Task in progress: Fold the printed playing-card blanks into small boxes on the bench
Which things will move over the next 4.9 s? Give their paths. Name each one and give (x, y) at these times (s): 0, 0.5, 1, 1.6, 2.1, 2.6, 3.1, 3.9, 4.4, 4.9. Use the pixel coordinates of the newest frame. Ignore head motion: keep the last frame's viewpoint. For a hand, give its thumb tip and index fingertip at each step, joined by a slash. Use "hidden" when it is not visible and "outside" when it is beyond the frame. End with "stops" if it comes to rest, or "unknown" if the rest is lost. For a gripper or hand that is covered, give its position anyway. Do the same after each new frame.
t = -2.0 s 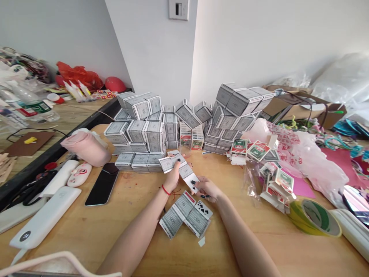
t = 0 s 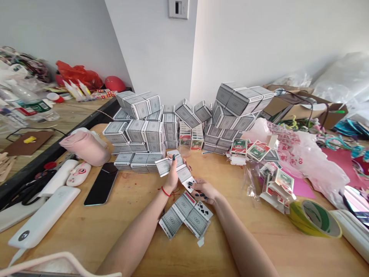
T-shaped interlocked playing-card blank: (174, 165) (176, 166) (177, 167) (176, 166) (177, 167) (178, 167) (179, 167) (179, 167) (198, 158) (200, 158)
spade playing card: (190, 185) (189, 185) (188, 183) (188, 182) (190, 181) (189, 180) (188, 179) (188, 181) (199, 171) (198, 170)
left hand: (175, 158)/(185, 163) (178, 159)/(189, 164) (181, 159)/(190, 164) (176, 157)/(185, 162) (177, 158)/(187, 163) (181, 159)/(189, 163) (182, 160)/(190, 164) (182, 160)/(191, 165) (200, 177)/(199, 179) (196, 173)/(194, 178)
right hand: (190, 185)/(193, 187) (188, 184)/(191, 188) (189, 184)/(191, 185) (189, 186)/(187, 182) (187, 187)/(187, 182) (187, 181)/(187, 181) (184, 181)/(186, 182) (186, 187)/(185, 183) (197, 177)/(198, 172) (196, 174)/(195, 176)

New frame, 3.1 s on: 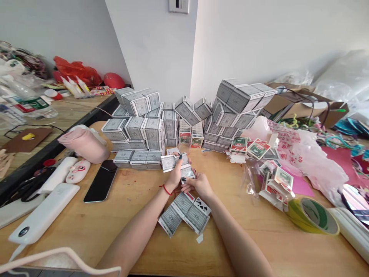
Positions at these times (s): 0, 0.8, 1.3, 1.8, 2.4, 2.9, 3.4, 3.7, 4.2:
T-shaped interlocked playing-card blank: (178, 165) (178, 165) (198, 156) (200, 156) (197, 155) (205, 150) (208, 149) (205, 150) (203, 151)
spade playing card: (187, 177) (187, 179) (198, 169) (198, 168) (197, 168) hidden hidden hidden hidden
spade playing card: hidden hidden (174, 157) (174, 157) (174, 157) (172, 154) (182, 161) (188, 165) (192, 169)
left hand: (182, 158)/(190, 162) (182, 158)/(191, 163) (199, 175)/(198, 177) (195, 170)/(193, 176) (193, 171)/(197, 169) (181, 166)/(184, 155) (185, 167)/(189, 162) (191, 171)/(192, 171) (188, 168)/(192, 166)
right hand: (183, 179)/(185, 180) (186, 185)/(185, 181) (196, 175)/(198, 170) (196, 172)/(194, 174) (198, 173)/(194, 174) (204, 169)/(200, 168) stops

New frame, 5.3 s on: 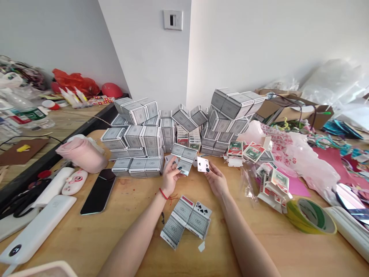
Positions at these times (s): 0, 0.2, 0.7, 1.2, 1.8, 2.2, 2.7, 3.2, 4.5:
T-shaped interlocked playing-card blank: (184, 157) (187, 158) (187, 157) (184, 158) (185, 158) (186, 160) (189, 162) (184, 173) (189, 166)
spade playing card: (203, 165) (206, 162) (207, 162) (203, 166) (202, 168) (204, 169) (205, 170) (201, 175) (206, 170)
left hand: (181, 170)/(176, 156) (183, 170)/(178, 156) (185, 171)/(178, 156) (182, 169)/(181, 159) (182, 168)/(182, 160) (183, 169)/(183, 161) (187, 172)/(187, 163) (176, 164)/(176, 157) unknown
right hand: (209, 170)/(210, 163) (210, 169)/(211, 165) (210, 169)/(211, 167) (205, 173)/(206, 171) (205, 173)/(206, 175) (207, 171)/(208, 175) (208, 171)/(208, 176) (204, 174)/(205, 179) (212, 169)/(209, 173)

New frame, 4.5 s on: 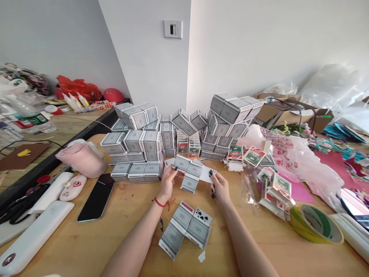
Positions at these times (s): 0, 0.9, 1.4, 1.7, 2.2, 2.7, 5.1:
T-shaped interlocked playing-card blank: (189, 171) (192, 173) (193, 175) stops
spade playing card: (206, 175) (207, 176) (206, 179) (208, 180) (207, 181) (207, 181) (204, 182)
right hand: (212, 174)/(209, 178) (209, 177)/(211, 168) (207, 178)/(207, 176) (207, 178)/(208, 179) (206, 178)/(207, 180) (205, 178)/(206, 182) (202, 180)/(202, 181)

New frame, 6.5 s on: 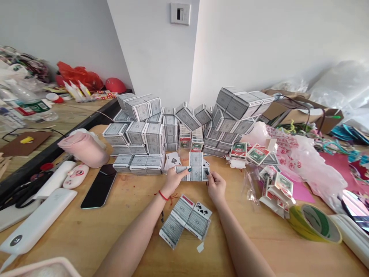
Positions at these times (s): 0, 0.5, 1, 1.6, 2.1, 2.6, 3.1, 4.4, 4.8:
T-shaped interlocked playing-card blank: (194, 169) (194, 171) (194, 170) (193, 170) (197, 170) (199, 182) (195, 177) stops
left hand: (189, 171)/(188, 166) (191, 174)/(189, 167) (188, 174)/(187, 168) (189, 174)/(187, 168) (192, 176)/(194, 175) (187, 176)/(192, 171) stops
right hand: (208, 173)/(205, 179) (206, 174)/(207, 182) (207, 174)/(204, 180) (204, 175)/(204, 184) (210, 172)/(205, 177) (207, 174)/(205, 172) (205, 175)/(205, 171) (201, 176)/(195, 173) (201, 175)/(198, 180)

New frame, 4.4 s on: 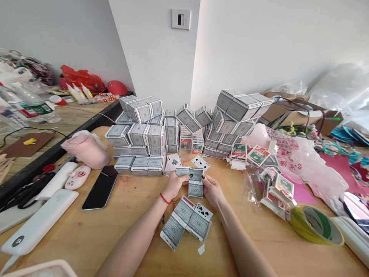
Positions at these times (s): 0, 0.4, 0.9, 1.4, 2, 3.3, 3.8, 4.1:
T-shaped interlocked playing-card blank: (193, 178) (194, 179) (195, 183) (199, 184) (195, 173) (189, 167) (184, 165) (182, 164)
left hand: (192, 176)/(191, 170) (194, 178)/(192, 170) (196, 180)/(197, 173) (194, 179)/(197, 172) (187, 176)/(187, 168) (187, 174)/(182, 161) (183, 170)/(174, 161) (181, 168)/(171, 157)
right hand: (202, 177)/(196, 174) (202, 177)/(198, 182) (205, 175)/(202, 180) (206, 173)/(204, 178) (206, 172)/(206, 164) (204, 177)/(205, 167) (203, 178)/(207, 169) (203, 178)/(209, 169)

